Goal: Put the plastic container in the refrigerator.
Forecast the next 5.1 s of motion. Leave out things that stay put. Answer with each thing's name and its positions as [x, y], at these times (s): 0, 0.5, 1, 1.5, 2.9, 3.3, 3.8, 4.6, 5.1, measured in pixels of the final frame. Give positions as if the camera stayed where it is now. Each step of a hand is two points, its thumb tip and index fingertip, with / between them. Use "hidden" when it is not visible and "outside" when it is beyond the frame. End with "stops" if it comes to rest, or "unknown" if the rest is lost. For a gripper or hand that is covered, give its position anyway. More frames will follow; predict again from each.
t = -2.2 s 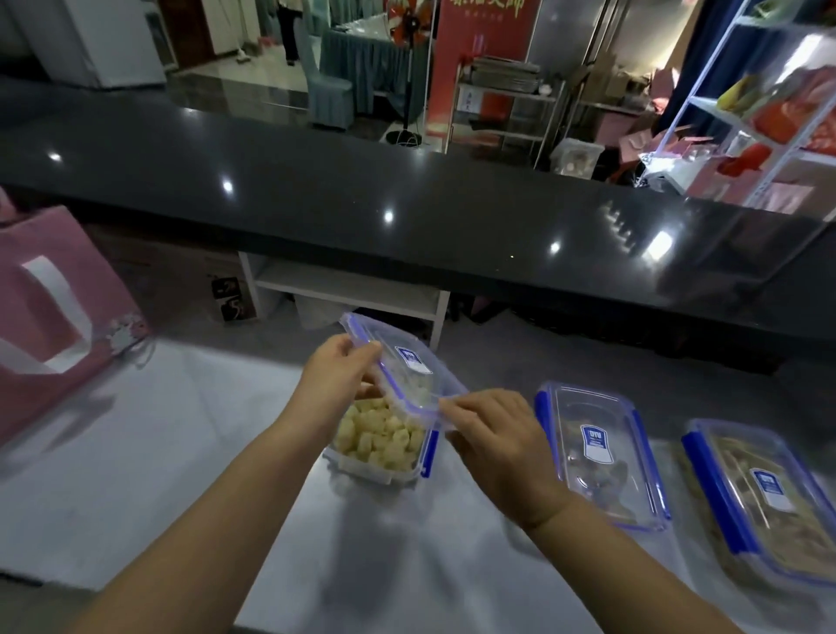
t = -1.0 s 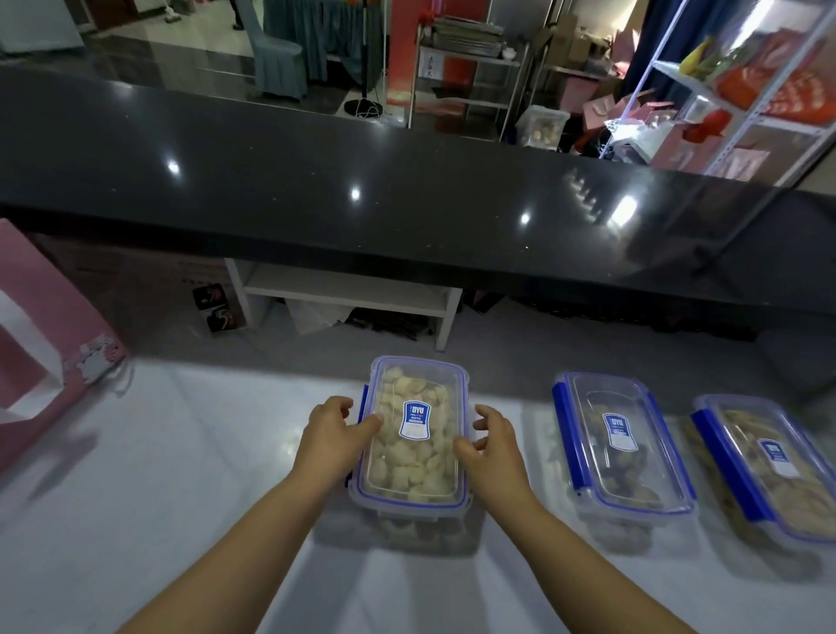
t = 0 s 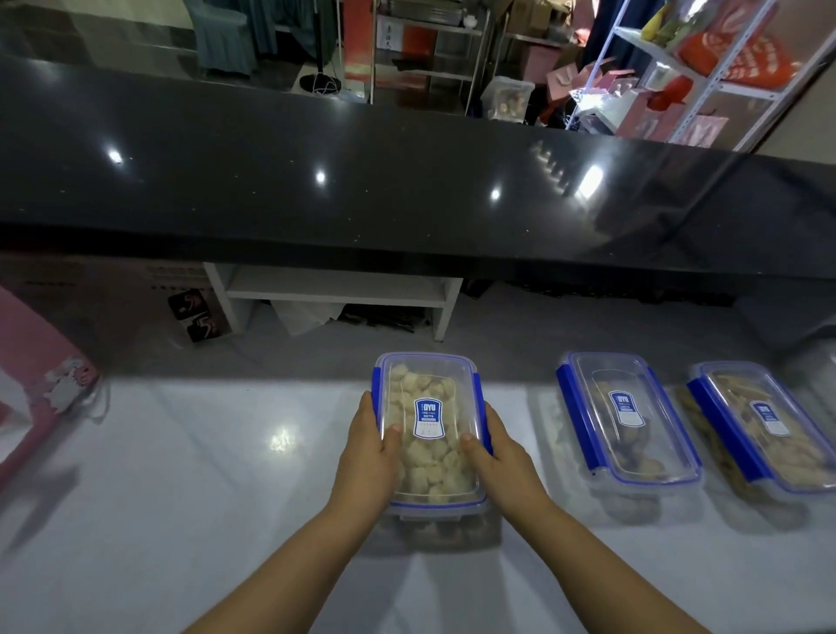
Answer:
clear lid with blue clips: [430, 429] [548, 421] outside outside hidden hidden hidden hidden hidden
plastic container of pale food chunks: [430, 448] [525, 446] outside outside outside outside hidden hidden hidden
left hand: [398, 420]/[396, 392] [496, 409]/[498, 364] outside outside outside outside unknown
right hand: [464, 429]/[467, 397] [558, 445]/[585, 404] outside outside unknown

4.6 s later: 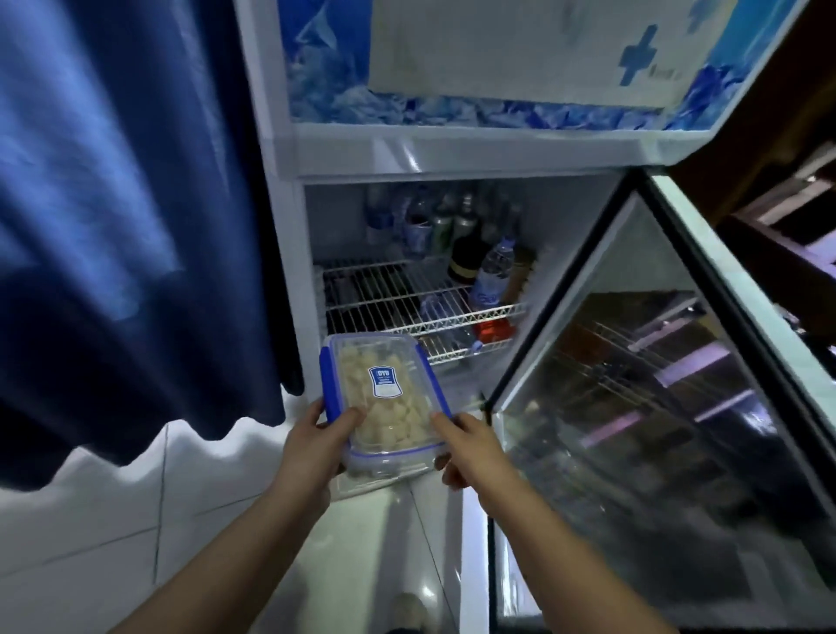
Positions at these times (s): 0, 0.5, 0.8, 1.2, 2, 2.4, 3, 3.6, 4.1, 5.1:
clear lid with blue clips: [385, 392] [388, 261] [368, 253] [363, 256] [352, 288] stops
plastic container of pale food chunks: [387, 413] [385, 293] [364, 281] [356, 282] [372, 297] stops
left hand: [360, 408]/[352, 394] [384, 323]/[363, 291] [360, 332]/[368, 306] [345, 334]/[356, 314] [203, 546]/[200, 529] unknown
right hand: [431, 418]/[434, 436] [409, 301]/[410, 316] [387, 287]/[389, 300] [391, 306]/[389, 307] [345, 458]/[327, 449] outside unknown

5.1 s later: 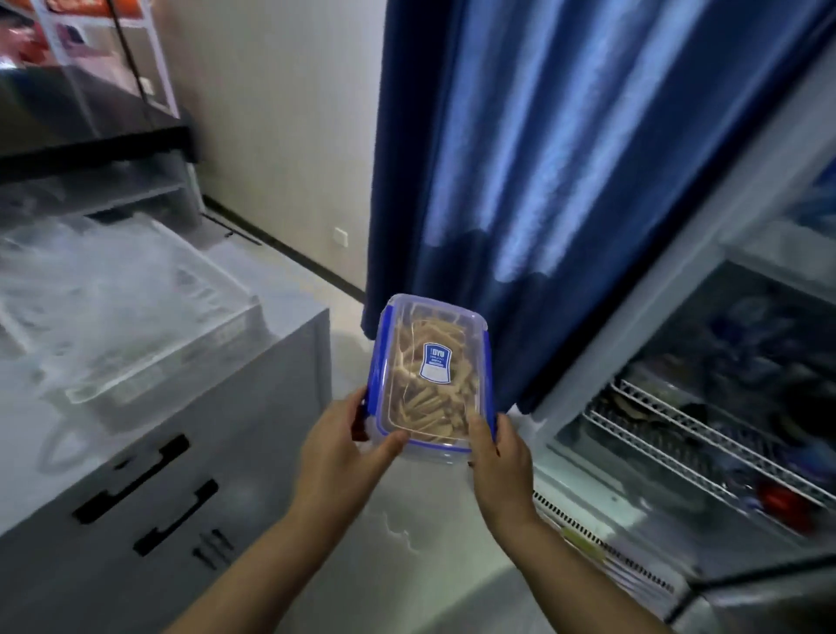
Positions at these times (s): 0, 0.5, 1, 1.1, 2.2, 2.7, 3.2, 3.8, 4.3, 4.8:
plastic container of yellow food sticks: [432, 379] [680, 408] [729, 392] [731, 385] [729, 355] [725, 362] stops
left hand: [409, 434]/[384, 383] [676, 428]/[664, 406] [715, 387]/[708, 378] [715, 381]/[709, 373] [692, 381]/[713, 367] [703, 391]/[717, 387] [556, 421]/[559, 414] outside outside outside
right hand: [474, 410]/[470, 433] [729, 449]/[725, 467] [767, 418]/[757, 429] [766, 409]/[755, 422] [755, 401]/[765, 374] [757, 429]/[755, 409] [631, 441]/[625, 438] [170, 559]/[181, 562] outside outside

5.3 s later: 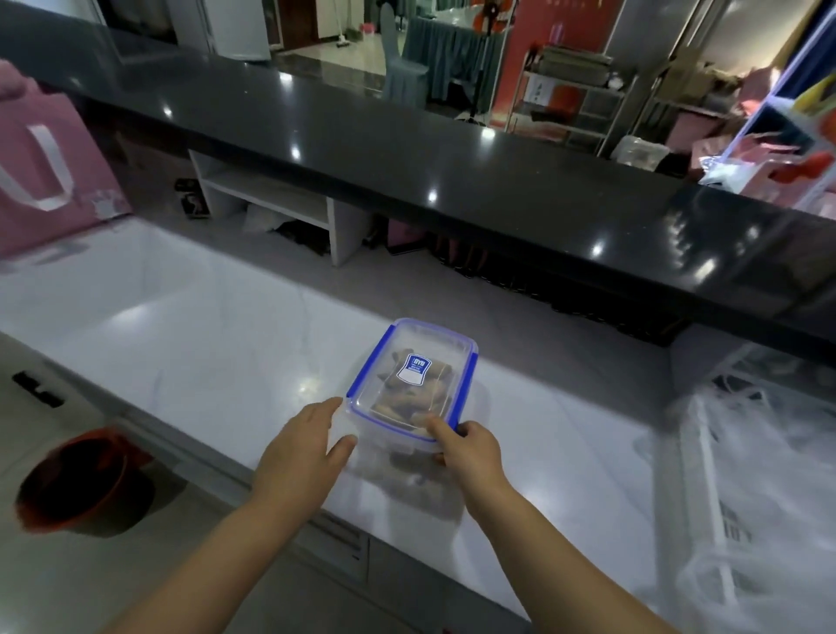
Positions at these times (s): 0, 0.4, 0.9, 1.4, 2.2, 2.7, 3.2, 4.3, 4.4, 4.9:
plastic container of brown food pieces: [413, 386] [448, 469] outside hidden hidden hidden hidden hidden hidden hidden
left hand: [354, 432]/[340, 395] [386, 532]/[383, 488] outside unknown
right hand: [428, 416]/[438, 428] [464, 552]/[478, 567] outside unknown

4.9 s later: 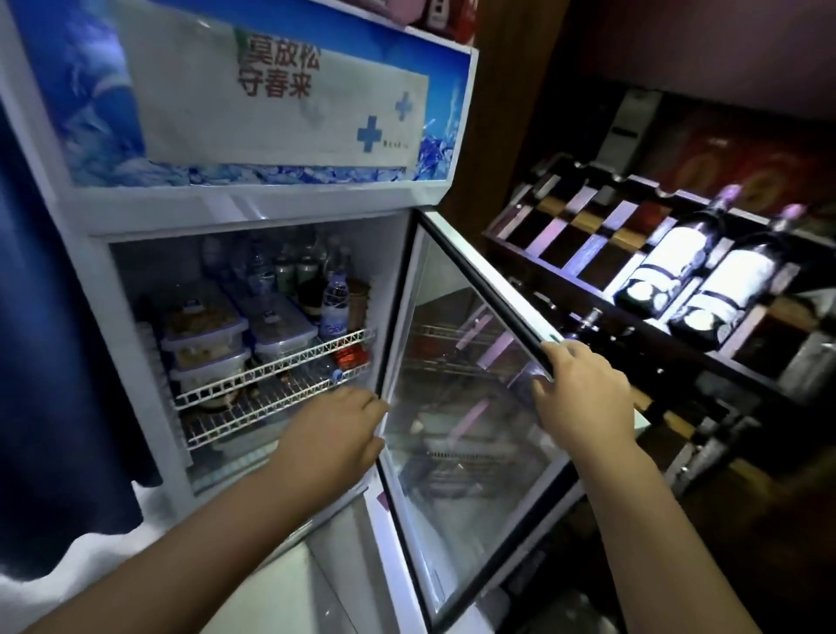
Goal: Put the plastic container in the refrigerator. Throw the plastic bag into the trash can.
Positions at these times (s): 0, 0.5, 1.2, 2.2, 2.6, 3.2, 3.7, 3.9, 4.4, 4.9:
glass refrigerator door: [477, 418] [413, 412] [327, 350] [304, 296] [284, 306] hidden hidden hidden hidden hidden
left hand: [376, 462]/[379, 426] [371, 477]/[373, 439] [154, 349]/[155, 303] [103, 252]/[104, 228] outside unknown
right hand: [533, 373]/[543, 346] [449, 361]/[452, 379] [214, 305]/[200, 273] [194, 281]/[165, 240] [110, 332]/[71, 326] unknown

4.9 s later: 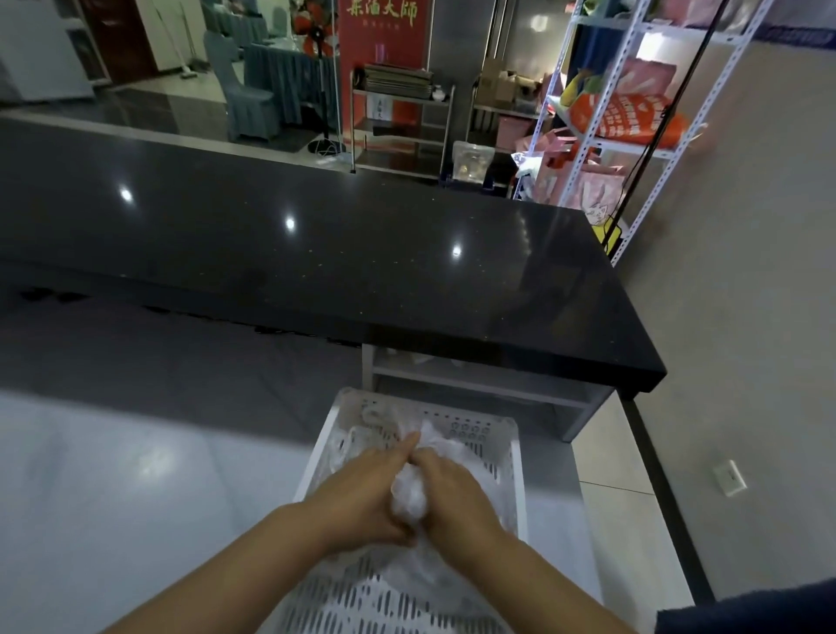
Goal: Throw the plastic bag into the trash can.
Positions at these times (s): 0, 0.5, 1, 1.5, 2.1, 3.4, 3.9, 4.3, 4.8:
bunch of translucent plastic bags: [411, 497] [407, 520] [414, 518] [422, 528] [407, 551] [401, 554] [309, 502] outside outside
left hand: [414, 535]/[422, 440] [415, 502]/[411, 463] [420, 527]/[419, 449] [397, 525]/[431, 496] outside/[372, 515] [381, 535]/[388, 535] [146, 597]/[151, 614] outside unknown
right hand: [405, 478]/[400, 452] [406, 529]/[390, 447] [406, 586]/[416, 451] [435, 531]/[414, 504] [429, 552]/[425, 546] [408, 555]/[392, 514] [326, 509]/[306, 491] outside outside

